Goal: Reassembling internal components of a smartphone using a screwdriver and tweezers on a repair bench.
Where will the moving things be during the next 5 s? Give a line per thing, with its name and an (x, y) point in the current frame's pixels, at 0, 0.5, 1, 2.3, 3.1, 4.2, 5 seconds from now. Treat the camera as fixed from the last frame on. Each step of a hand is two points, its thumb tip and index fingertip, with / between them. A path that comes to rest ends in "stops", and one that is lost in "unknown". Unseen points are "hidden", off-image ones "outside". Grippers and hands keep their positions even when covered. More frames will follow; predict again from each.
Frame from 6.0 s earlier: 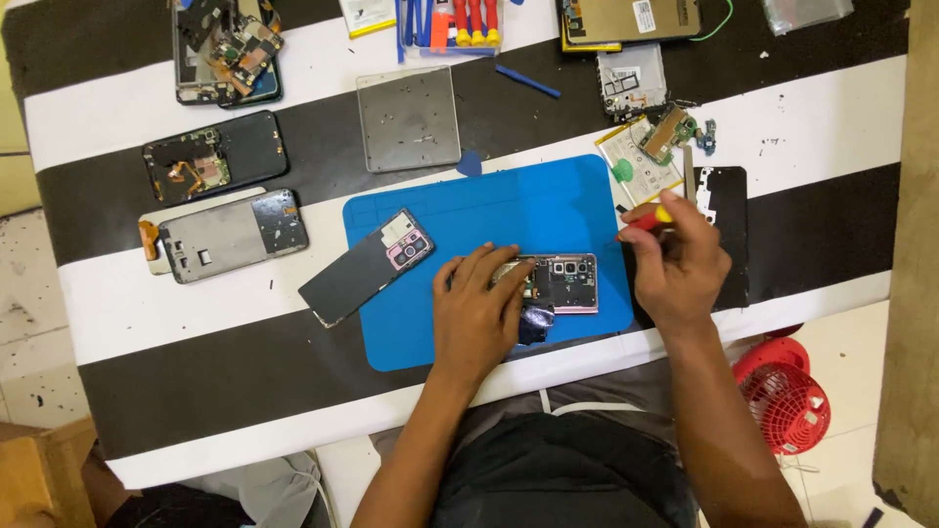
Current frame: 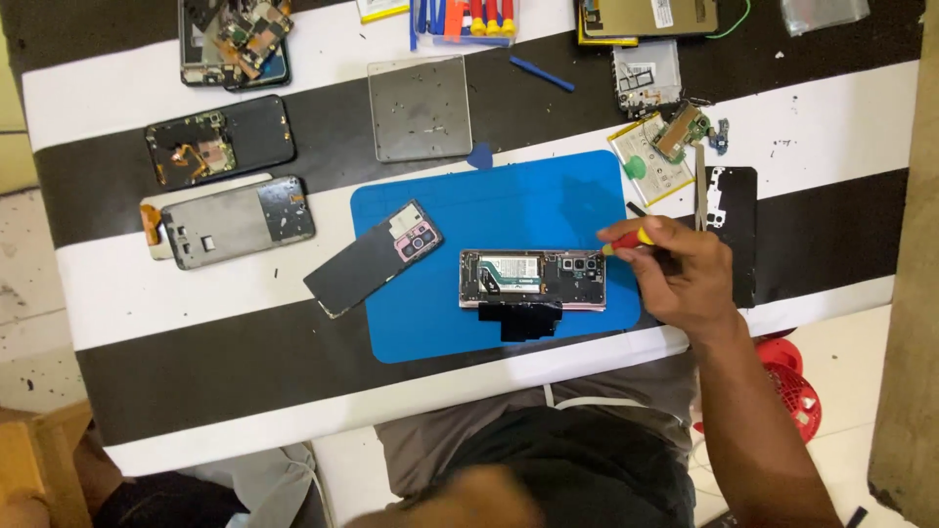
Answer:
red and yellow screwdriver: (625, 241) (630, 246) (638, 229) (637, 231) (655, 218) (411, 254) (418, 250)
metal tweezers: hidden hidden hidden hidden hidden (592, 154) (572, 149)
right hand: (613, 245)/(641, 220) (618, 252)/(658, 225) (606, 243)/(640, 206) (615, 238)/(669, 199) (629, 231)/(696, 198) (563, 157)/(562, 158) (552, 149)/(548, 151)

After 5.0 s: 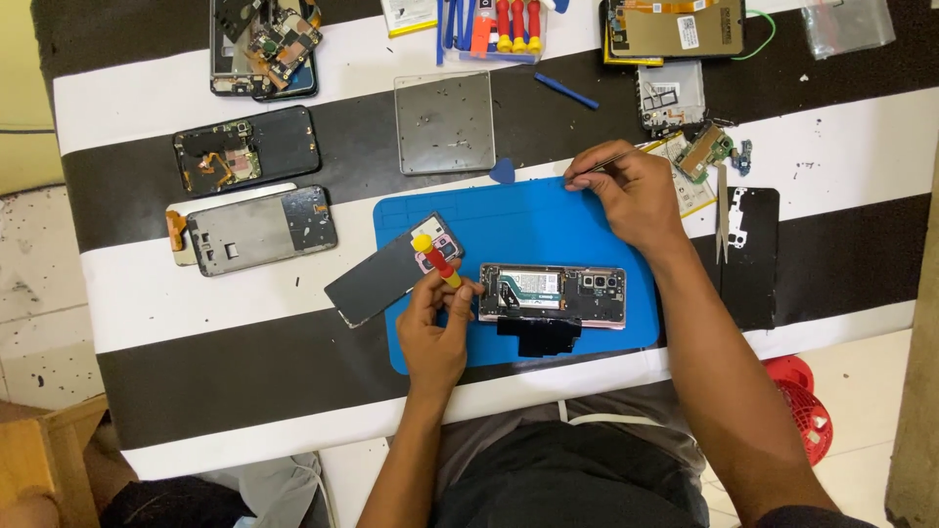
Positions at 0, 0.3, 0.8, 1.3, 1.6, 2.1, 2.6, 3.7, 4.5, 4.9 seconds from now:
red and yellow screwdriver: (442, 264) (440, 264) (409, 307) (419, 303) (420, 303) (422, 305) (429, 306) stops
metal tweezers: (599, 167) (598, 169) (572, 248) (530, 304) (526, 309) (527, 312) (528, 313) (524, 302) (532, 296) (534, 292)
left hand: (466, 287)/(459, 263) (465, 288)/(460, 264) (441, 284)/(440, 277) (449, 287)/(446, 284) (451, 285)/(447, 284) (454, 286)/(450, 283) (461, 288)/(459, 287) stops
right hand: (578, 167)/(574, 168) (576, 170)/(572, 171) (547, 241)/(547, 249) (502, 298)/(500, 306) (499, 302)/(499, 310) (497, 307)/(497, 316) (496, 306)/(496, 315) (504, 296)/(502, 299) (509, 292)/(505, 294) (511, 289)/(505, 291)

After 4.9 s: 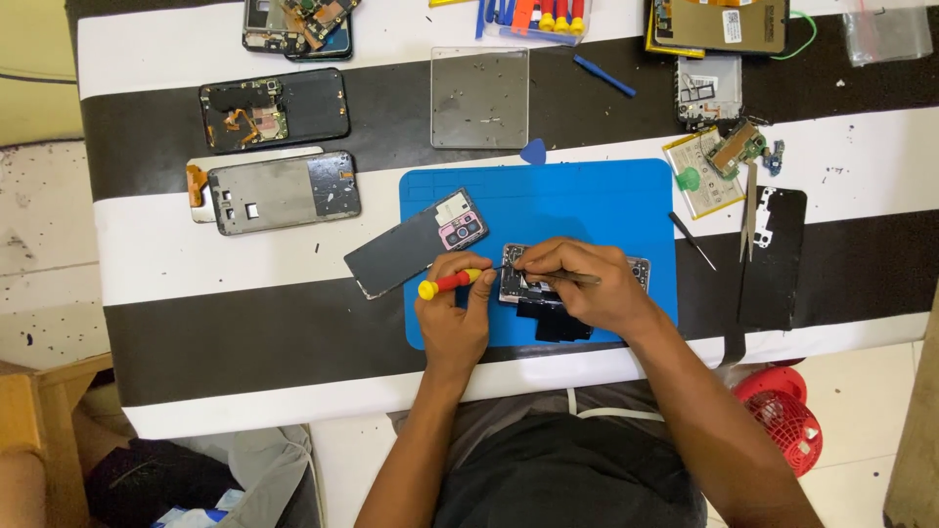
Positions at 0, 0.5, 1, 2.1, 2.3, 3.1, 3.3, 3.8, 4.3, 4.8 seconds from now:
red and yellow screwdriver: (456, 280) (456, 281) (455, 281) (449, 279) (413, 276) (306, 306) (373, 283) (386, 276) stops
metal tweezers: (559, 274) (558, 275) (555, 231) (548, 220) (552, 222) (548, 243) (496, 258) (483, 255) (528, 266) (556, 292)
left hand: (489, 266)/(487, 266) (489, 267)/(486, 265) (489, 266)/(485, 263) (481, 263)/(479, 262) (442, 260)/(447, 259) (332, 283)/(342, 278) (399, 265)/(403, 259) (409, 259)/(412, 253) (409, 261)/(414, 256) (420, 260)/(422, 254)
right hand: (535, 270)/(529, 271) (531, 271)/(528, 272) (532, 256)/(542, 225) (524, 247)/(535, 216) (525, 249)/(541, 217) (518, 259)/(534, 239) (472, 267)/(483, 253) (464, 266)/(477, 252) (500, 260)/(515, 258) (528, 277)/(539, 290)

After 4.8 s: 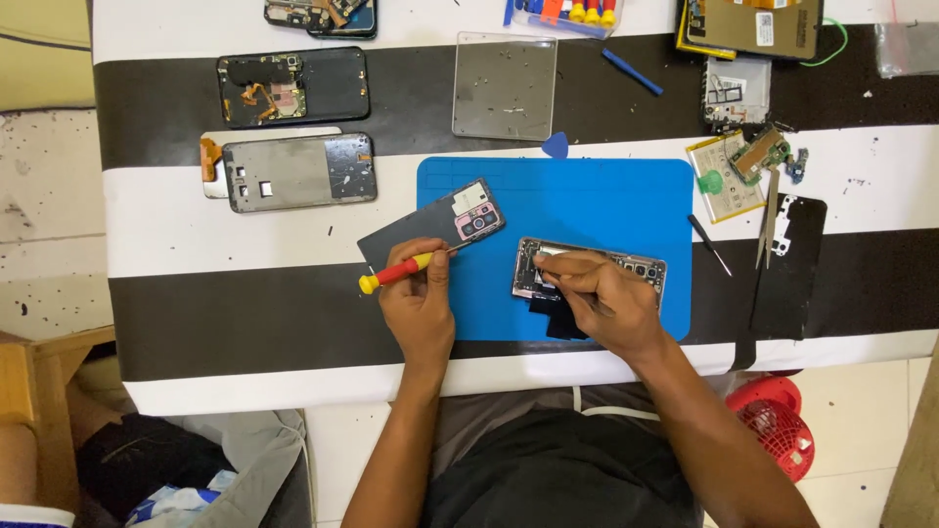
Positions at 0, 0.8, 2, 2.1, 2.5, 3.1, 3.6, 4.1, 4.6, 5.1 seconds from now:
red and yellow screwdriver: (408, 267) (408, 268) (409, 268) (408, 268) (409, 268) (410, 267) (410, 268) (409, 267) (410, 269) (443, 273)
metal tweezers: (574, 289) (574, 293) (574, 306) (575, 304) (593, 290) (587, 281) (587, 276) (587, 270) (592, 235) (576, 223)
left hand: (437, 249)/(439, 244) (438, 250)/(438, 243) (437, 250)/(437, 244) (438, 250)/(438, 243) (436, 250)/(438, 245) (437, 250)/(440, 244) (439, 250)/(441, 246) (438, 250)/(440, 246) (438, 250)/(439, 246) (481, 261)/(477, 258)
right hand: (545, 272)/(557, 286) (544, 274)/(559, 291) (545, 279)/(549, 298) (543, 277)/(551, 295) (552, 273)/(572, 284) (547, 270)/(567, 275) (549, 266)/(569, 268) (552, 261)/(572, 264) (561, 248)/(585, 225) (548, 240)/(570, 212)

